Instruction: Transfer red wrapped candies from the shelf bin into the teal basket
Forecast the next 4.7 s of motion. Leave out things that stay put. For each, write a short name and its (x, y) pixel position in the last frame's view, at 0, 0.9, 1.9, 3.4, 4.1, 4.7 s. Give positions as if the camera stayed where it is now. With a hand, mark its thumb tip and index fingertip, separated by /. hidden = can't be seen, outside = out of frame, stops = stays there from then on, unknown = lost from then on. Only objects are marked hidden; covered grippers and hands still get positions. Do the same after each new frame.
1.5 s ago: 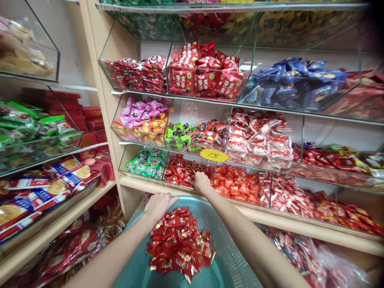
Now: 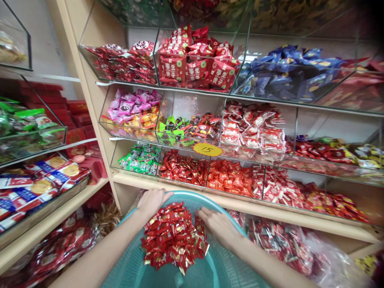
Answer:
red wrapped candy: hidden hidden (190, 166) (204, 231) (196, 219) (198, 221)
right hand: (211, 219)/(200, 219) (198, 186)/(198, 188) (195, 171)/(193, 173) (210, 241)/(204, 236) (203, 220)/(199, 220) (203, 220)/(199, 221)

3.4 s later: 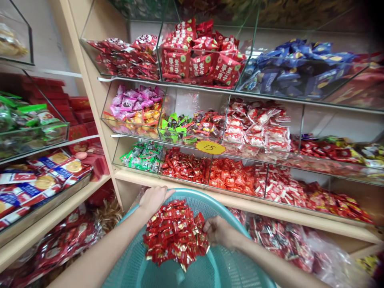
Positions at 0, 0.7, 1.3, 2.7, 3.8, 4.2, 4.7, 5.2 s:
red wrapped candy: (205, 228) (198, 216) (199, 218) hidden hidden hidden hidden hidden
red wrapped candy: hidden hidden hidden hidden (190, 198) (196, 203) (196, 204) (200, 216)
right hand: (211, 238)/(205, 233) (205, 217)/(200, 217) (205, 218)/(201, 218) (195, 176)/(193, 173) (195, 196)/(193, 193) (190, 207)/(192, 204) (193, 209)/(192, 202) (204, 219)/(198, 214)

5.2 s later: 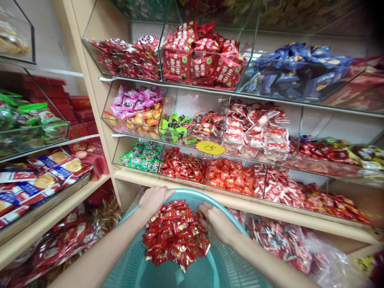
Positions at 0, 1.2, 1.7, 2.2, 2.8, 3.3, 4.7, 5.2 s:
red wrapped candy: hidden hidden hidden (193, 163) (200, 217) stops
right hand: (204, 219)/(197, 214) (198, 174)/(194, 174) (196, 171)/(191, 167) (196, 170)/(193, 171) (199, 222)/(204, 228) (199, 233)/(204, 231) (211, 257)/(213, 266) (212, 263)/(204, 258)

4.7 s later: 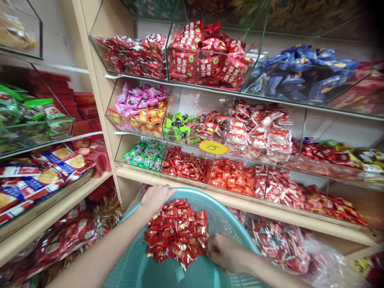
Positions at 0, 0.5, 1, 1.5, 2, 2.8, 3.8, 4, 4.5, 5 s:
red wrapped candy: hidden hidden hidden (186, 177) (195, 177) (199, 204) (197, 209) (197, 209) (198, 212) hidden
right hand: (213, 255)/(215, 263) (214, 260)/(206, 256) (193, 175)/(190, 176) (183, 177)/(188, 181) (196, 173)/(194, 175) (199, 208)/(197, 201) (198, 212)/(197, 208) (199, 213)/(198, 209) (199, 212)/(201, 212) (197, 190)/(199, 190)

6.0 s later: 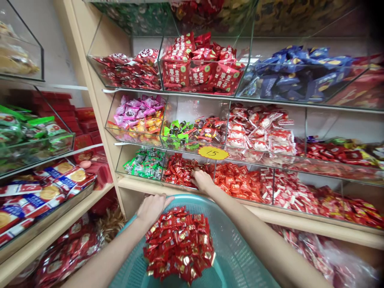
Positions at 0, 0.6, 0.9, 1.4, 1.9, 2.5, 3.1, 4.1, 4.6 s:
teal plastic basket: (188, 254) (190, 255) (190, 255) (190, 256) (190, 259) (191, 262) stops
red wrapped candy: hidden hidden hidden (194, 174) (196, 204) (203, 213) (203, 214) (202, 215) (201, 221)
right hand: (192, 180)/(193, 180) (194, 175)/(192, 176) (192, 178)/(192, 179) (194, 173)/(193, 174) (202, 203)/(203, 195) (207, 215)/(209, 214) (206, 218)/(208, 215) (200, 220)/(199, 211) (203, 224)/(200, 222)

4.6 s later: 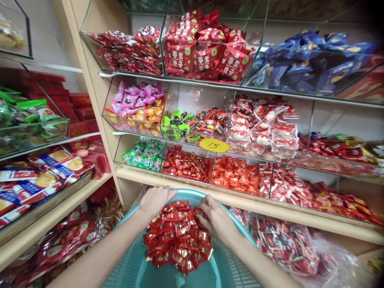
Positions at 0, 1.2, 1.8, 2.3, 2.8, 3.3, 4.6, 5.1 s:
red wrapped candy: hidden hidden hidden (192, 170) (198, 211) (199, 211) hidden hidden
right hand: (200, 214)/(198, 212) (197, 200)/(200, 197) (187, 173)/(189, 173) (190, 173)/(193, 173) (201, 228)/(201, 226) (204, 237)/(207, 239) (178, 173)/(184, 175) (179, 177)/(185, 178)

